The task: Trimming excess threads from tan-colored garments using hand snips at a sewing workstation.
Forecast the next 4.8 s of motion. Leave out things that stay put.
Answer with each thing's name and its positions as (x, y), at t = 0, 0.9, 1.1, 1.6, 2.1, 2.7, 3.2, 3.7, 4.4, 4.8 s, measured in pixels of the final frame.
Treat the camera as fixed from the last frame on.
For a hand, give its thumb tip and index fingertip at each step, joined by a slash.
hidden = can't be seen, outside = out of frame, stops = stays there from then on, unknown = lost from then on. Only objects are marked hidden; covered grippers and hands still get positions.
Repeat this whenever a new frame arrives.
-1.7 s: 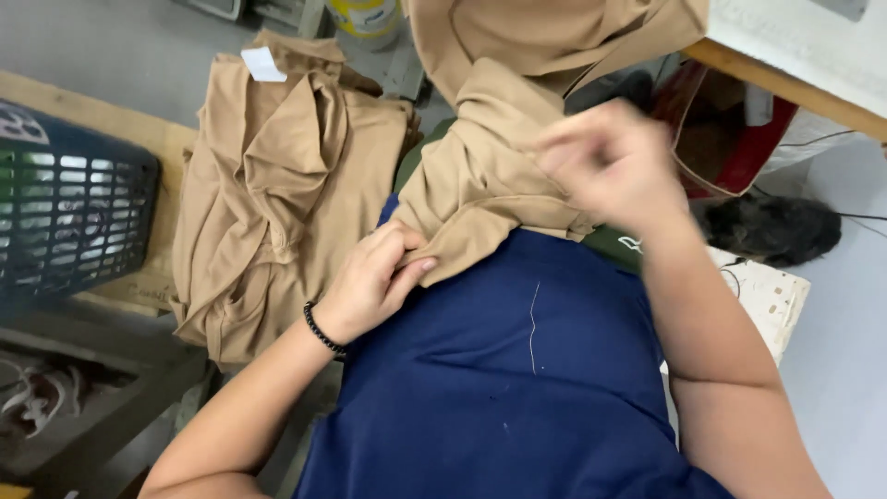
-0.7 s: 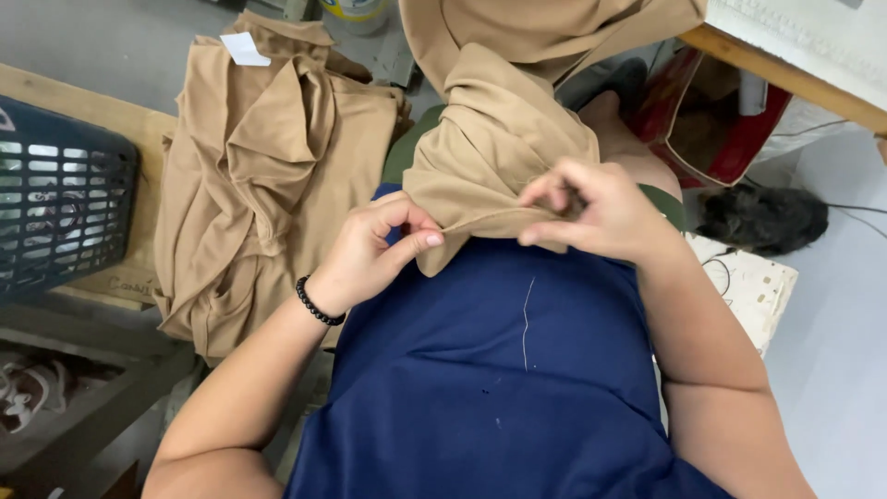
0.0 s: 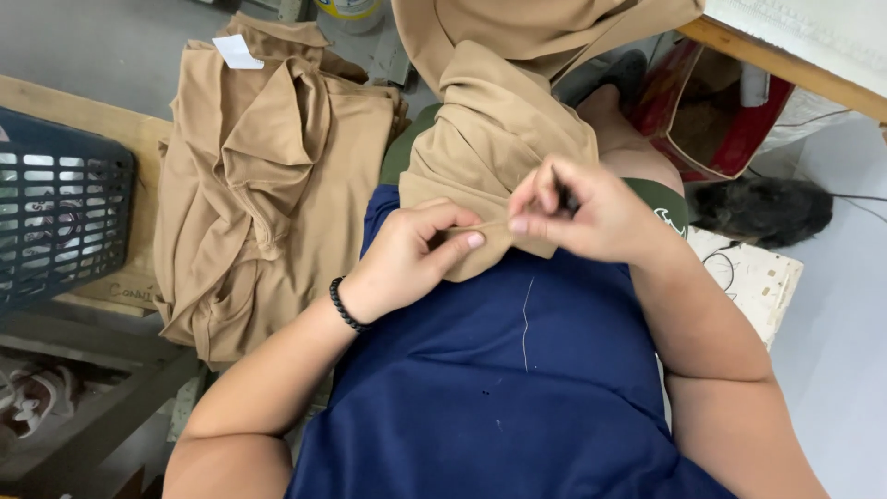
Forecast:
black thread snips: (568, 201) (515, 233) (515, 232) (514, 230) (507, 229) (547, 215) (539, 225) (524, 203) (523, 226) (523, 239)
left hand: (477, 238)/(486, 230) (458, 214)/(468, 208) (458, 213)/(469, 206) (461, 221)/(467, 210) (477, 228)/(476, 218) (483, 232)/(480, 224) (496, 247)/(497, 231) (475, 233)/(471, 201) (474, 227)/(476, 221) (475, 230)/(479, 218)
right hand: (512, 223)/(550, 212) (507, 228)/(489, 212) (503, 227)/(486, 208) (499, 221)/(486, 210) (498, 211)/(496, 241) (513, 223)/(509, 204) (508, 233)/(514, 235) (492, 213)/(481, 184) (537, 212)/(512, 205) (510, 234)/(492, 216)

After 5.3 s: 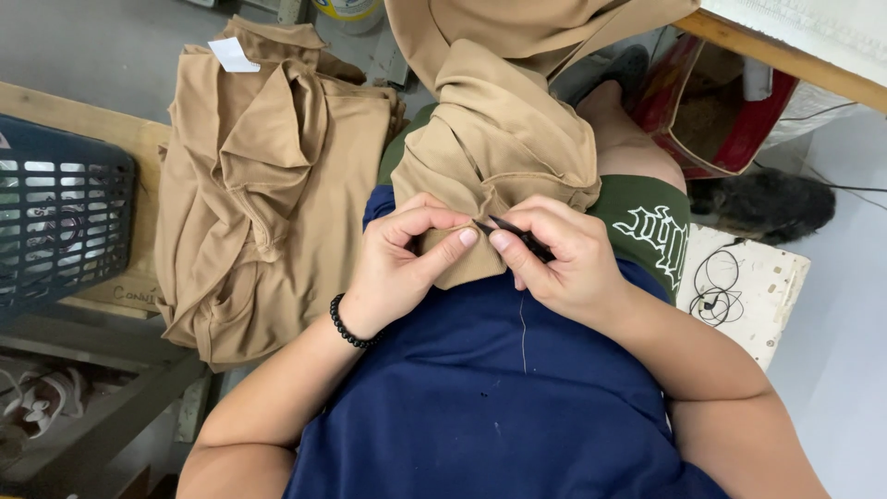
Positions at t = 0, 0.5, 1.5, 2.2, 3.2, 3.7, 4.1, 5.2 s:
tan garment: (492, 146) (495, 148) (496, 152) (493, 149) (470, 158) (473, 154) (476, 157) (498, 158)
black thread snips: (517, 237) (538, 231) (508, 226) (493, 199) (557, 131) (598, 110) (618, 100) (538, 186)
left hand: (474, 233)/(477, 225) (486, 244)/(480, 238) (463, 243)/(469, 254) (451, 237)/(466, 237) (447, 253)/(445, 240) (444, 234)/(433, 237) (434, 241)/(414, 252) (470, 230)/(456, 232)
right hand: (499, 229)/(491, 234) (507, 237)/(502, 222) (475, 238)/(477, 242) (471, 214)/(471, 219) (531, 162)/(528, 153) (566, 146)/(568, 141) (576, 137)/(582, 136) (523, 152)/(556, 191)

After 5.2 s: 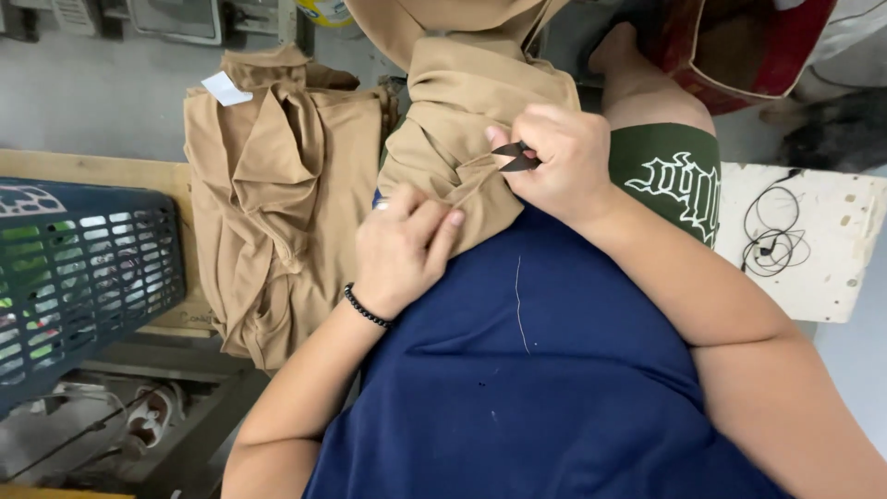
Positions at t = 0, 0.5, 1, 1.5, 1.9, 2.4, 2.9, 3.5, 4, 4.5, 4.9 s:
black thread snips: (517, 157) (563, 106) (611, 45) (622, 74) (633, 105) (683, 113) (671, 105) (684, 94) (669, 107) (567, 175) (590, 157)
left hand: (455, 214)/(445, 217) (442, 212)/(434, 198) (441, 180)/(422, 178) (443, 177)/(420, 156) (454, 193)/(446, 172) (425, 192)/(417, 193) (421, 199)/(425, 157) (434, 190)/(429, 150) (482, 192)/(483, 174) (468, 199)/(470, 210) (458, 196)/(454, 199)
right hand: (496, 125)/(537, 158) (542, 77)/(583, 120) (589, 17)/(628, 66) outside (543, 144)/(614, 133) (602, 139)/(662, 140) (598, 131)/(650, 130) (608, 120)/(659, 121) (583, 143)/(639, 142) (511, 202)/(570, 197) (536, 182)/(595, 178)

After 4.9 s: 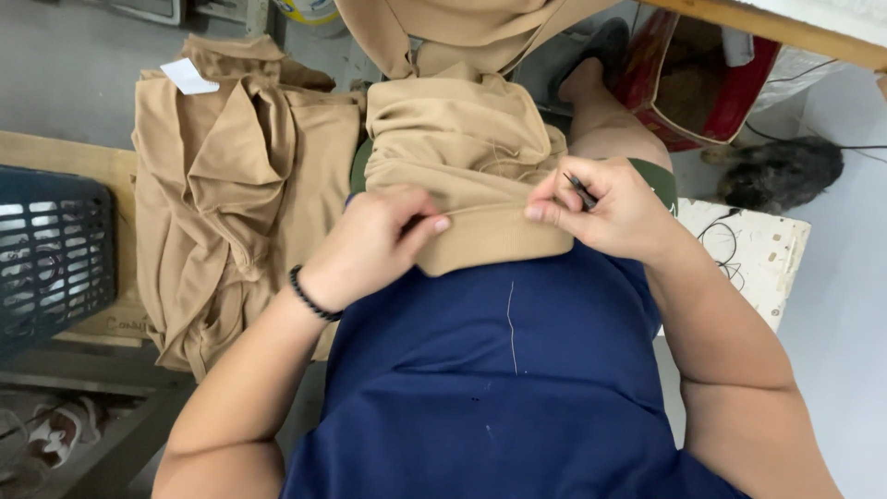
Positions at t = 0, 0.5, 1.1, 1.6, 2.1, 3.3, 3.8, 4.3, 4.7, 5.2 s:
black thread snips: (579, 190) (534, 213) (524, 230) (526, 232) (507, 226) (542, 191) (552, 197) (535, 205) (518, 214) (510, 233)
left hand: (446, 216)/(441, 218) (481, 211)/(485, 205) (480, 218)/(488, 211) (480, 217)/(489, 210) (479, 221)/(489, 218) (442, 221)/(453, 220) (458, 230)/(480, 219) (456, 228)/(467, 218) (463, 225)/(472, 217) (462, 222)/(473, 212)
right hand: (525, 209)/(582, 210) (536, 218)/(527, 211) (506, 225)/(496, 219) (507, 224)/(498, 217) (519, 225)/(497, 227) (504, 213)/(500, 191) (505, 202)/(503, 197) (587, 174)/(544, 154) (473, 216)/(476, 189) (500, 227)/(483, 211)

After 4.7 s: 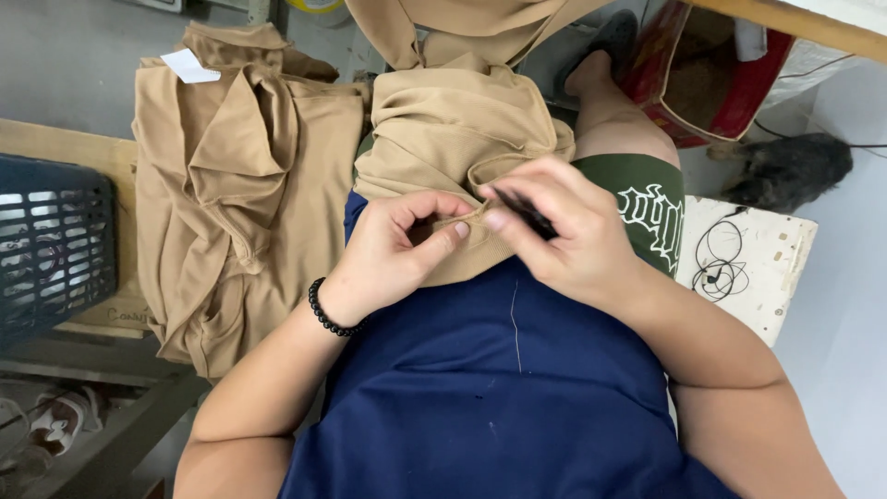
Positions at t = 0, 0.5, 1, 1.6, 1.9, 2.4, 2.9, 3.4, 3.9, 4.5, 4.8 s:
black thread snips: (524, 212) (515, 231) (515, 230) (511, 219) (576, 192) (541, 236) (534, 234) (530, 230) (531, 225) (546, 213) (564, 195)
left hand: (467, 223)/(477, 214) (466, 219)/(477, 209) (469, 219)/(478, 211) (476, 215)/(484, 211) (485, 227)/(491, 225) (481, 221)/(492, 217) (477, 219)/(489, 213) (475, 215)/(490, 212) (480, 216)/(490, 215) (488, 224)/(496, 226) (479, 220)/(487, 224)
right hand: (478, 214)/(482, 186) (505, 226)/(488, 209) (504, 225)/(487, 212) (511, 206)/(503, 236) (572, 153)/(550, 178) (517, 227)/(509, 218) (517, 230)/(500, 218) (517, 224)/(501, 218) (517, 200)/(517, 221) (534, 194)/(525, 219) (572, 142)/(551, 178)

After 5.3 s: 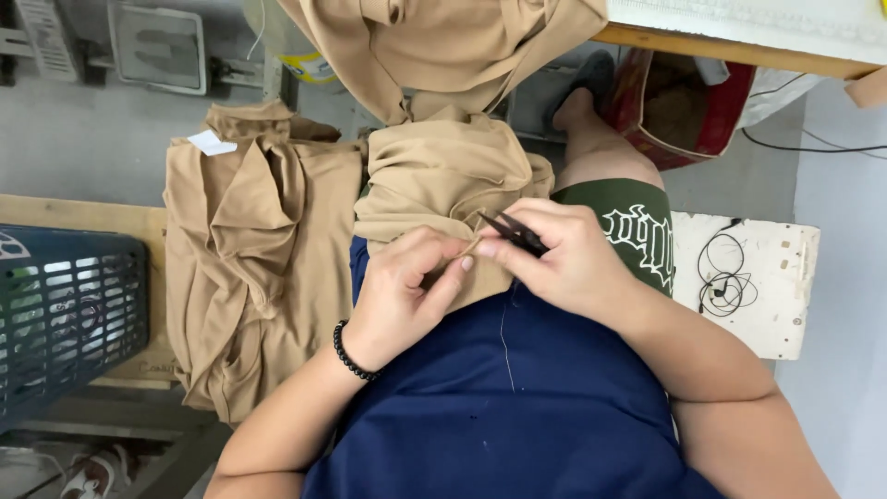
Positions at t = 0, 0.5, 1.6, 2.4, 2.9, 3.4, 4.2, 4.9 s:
black thread snips: (516, 233) (530, 238) (513, 221) (566, 197) (572, 179) (485, 248) stops
left hand: (467, 257)/(474, 254) (454, 257)/(465, 251) (454, 272)/(442, 264) (429, 271)/(423, 260) (433, 252)/(439, 245) (428, 242)/(443, 231) (434, 243)/(446, 231) (445, 239)/(450, 232)
right hand: (481, 242)/(487, 237) (508, 241)/(508, 247) (479, 241)/(472, 210) (533, 206)/(538, 213) (546, 184)/(536, 171) (472, 247)/(453, 235) stops

